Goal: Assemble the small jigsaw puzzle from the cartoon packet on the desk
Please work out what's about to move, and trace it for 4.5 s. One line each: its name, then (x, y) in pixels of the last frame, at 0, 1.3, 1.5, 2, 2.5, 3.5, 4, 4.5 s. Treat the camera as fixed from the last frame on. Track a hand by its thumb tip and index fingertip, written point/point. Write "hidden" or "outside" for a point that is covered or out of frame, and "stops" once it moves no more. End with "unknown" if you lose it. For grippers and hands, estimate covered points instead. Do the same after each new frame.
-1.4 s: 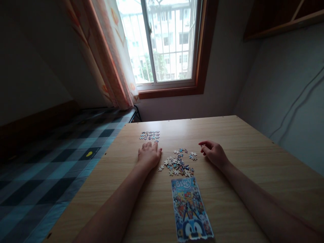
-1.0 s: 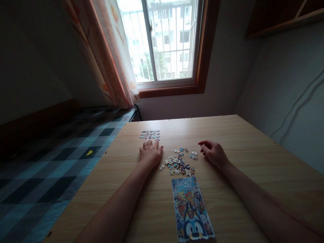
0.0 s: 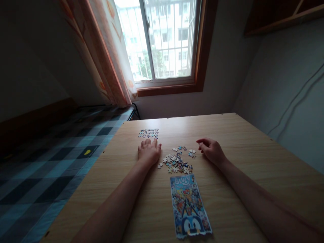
small jigsaw piece with pale back: (192, 151) (193, 153) (194, 152) (180, 153) (178, 154) (148, 142) (151, 140) (151, 140)
left hand: (160, 144)/(156, 139) (160, 148)/(158, 147) (160, 148)/(159, 148) (178, 155)/(176, 159) (178, 152)/(177, 156) (145, 143)/(147, 143) (151, 144)/(152, 141) (151, 145)/(154, 143)
right hand: (199, 144)/(196, 143) (196, 156)/(195, 156) (196, 154)/(195, 154) (186, 154)/(182, 152) (182, 159)/(177, 158) (193, 152)/(187, 152) stops

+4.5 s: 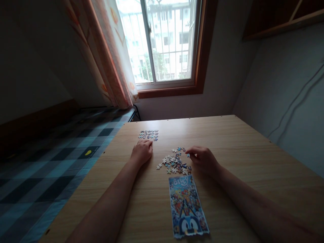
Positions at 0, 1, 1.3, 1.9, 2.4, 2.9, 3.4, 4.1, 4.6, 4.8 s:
left hand: (151, 146)/(153, 144) (151, 147)/(153, 141) (151, 147)/(153, 141) (154, 149)/(156, 152) (156, 151)/(157, 155) (157, 151)/(158, 155) (157, 151)/(158, 155) (164, 157)/(166, 157) stops
right hand: (191, 154)/(185, 155) (191, 154)/(185, 155) (191, 155)/(186, 155) (196, 149)/(191, 145) (196, 150)/(193, 148) (190, 152)/(187, 146) (186, 156)/(181, 151) (189, 153)/(185, 151) (192, 170)/(187, 169) (192, 170)/(189, 169)

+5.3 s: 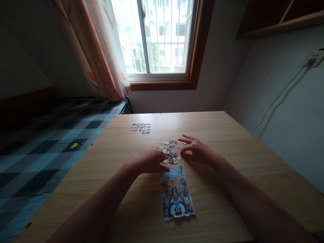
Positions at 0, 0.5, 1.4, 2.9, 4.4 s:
left hand: (167, 169)/(158, 165) (169, 165)/(156, 166) (161, 152)/(152, 156) (167, 164)/(171, 159) (167, 159)/(169, 155)
right hand: (183, 155)/(181, 156) (182, 160)/(180, 159) (184, 159)/(184, 159) (180, 156)/(179, 158) (178, 158)/(174, 158)

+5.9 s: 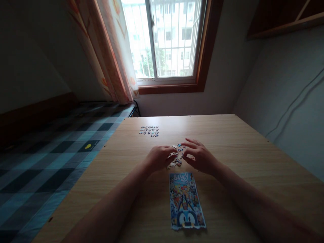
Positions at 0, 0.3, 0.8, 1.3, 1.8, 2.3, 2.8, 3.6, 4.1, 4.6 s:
small colourful jigsaw piece: (177, 154) (180, 155) (147, 143) (145, 141) (148, 138) stops
left hand: (175, 156)/(177, 154) (181, 158)/(182, 160) (147, 140)/(145, 142) (144, 141)/(144, 142) (148, 141)/(149, 141) (147, 141)/(148, 141) (148, 141)/(149, 140) (148, 140)/(149, 139) stops
right hand: (184, 157)/(185, 158) (182, 158)/(183, 159) (200, 142)/(197, 142) (213, 137)/(210, 135) (212, 138)/(209, 136) (210, 138)/(207, 138) stops

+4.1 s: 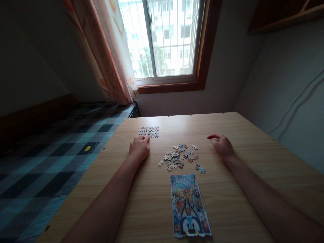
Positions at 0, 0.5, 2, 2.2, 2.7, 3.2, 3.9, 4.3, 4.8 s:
light blue jigsaw piece: (202, 171) (202, 171) (203, 169) (204, 171) (201, 160) (183, 154) (140, 140) (142, 142) (142, 142)
left hand: (149, 141)/(149, 141) (148, 141)/(149, 138) (151, 144)/(148, 149) (151, 144)/(148, 149) (154, 144)/(151, 149) (184, 155)/(186, 153) (141, 140)/(142, 137) (139, 141)/(141, 139) (139, 142)/(142, 142)
right hand: (212, 140)/(207, 139) (212, 139)/(208, 139) (208, 171)/(204, 171) (210, 175)/(206, 173) (202, 166)/(205, 162) (184, 159)/(188, 158) (205, 138)/(203, 136) (206, 139)/(203, 137) (204, 142)/(200, 140)

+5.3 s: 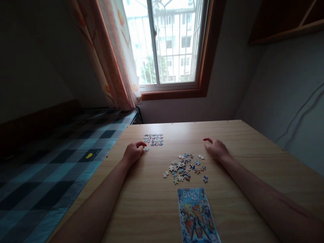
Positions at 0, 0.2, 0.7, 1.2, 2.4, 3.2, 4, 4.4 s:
dark blue jigsaw piece: (206, 179) (206, 179) (206, 179) (206, 179) (206, 179) (207, 177) (205, 176) (199, 172)
left hand: (142, 147)/(146, 147) (143, 149)/(147, 150) (145, 146)/(148, 147) (145, 146)/(149, 146) (146, 145)/(148, 145) (141, 143)/(145, 141) (140, 144)/(144, 141) (145, 143)/(149, 140)
right hand: (207, 144)/(204, 140) (206, 145)/(203, 143) (204, 146)/(201, 144) (204, 146)/(202, 144) (205, 146)/(202, 144) (209, 182)/(211, 181) (209, 179)/(209, 181) (201, 175)/(204, 173)

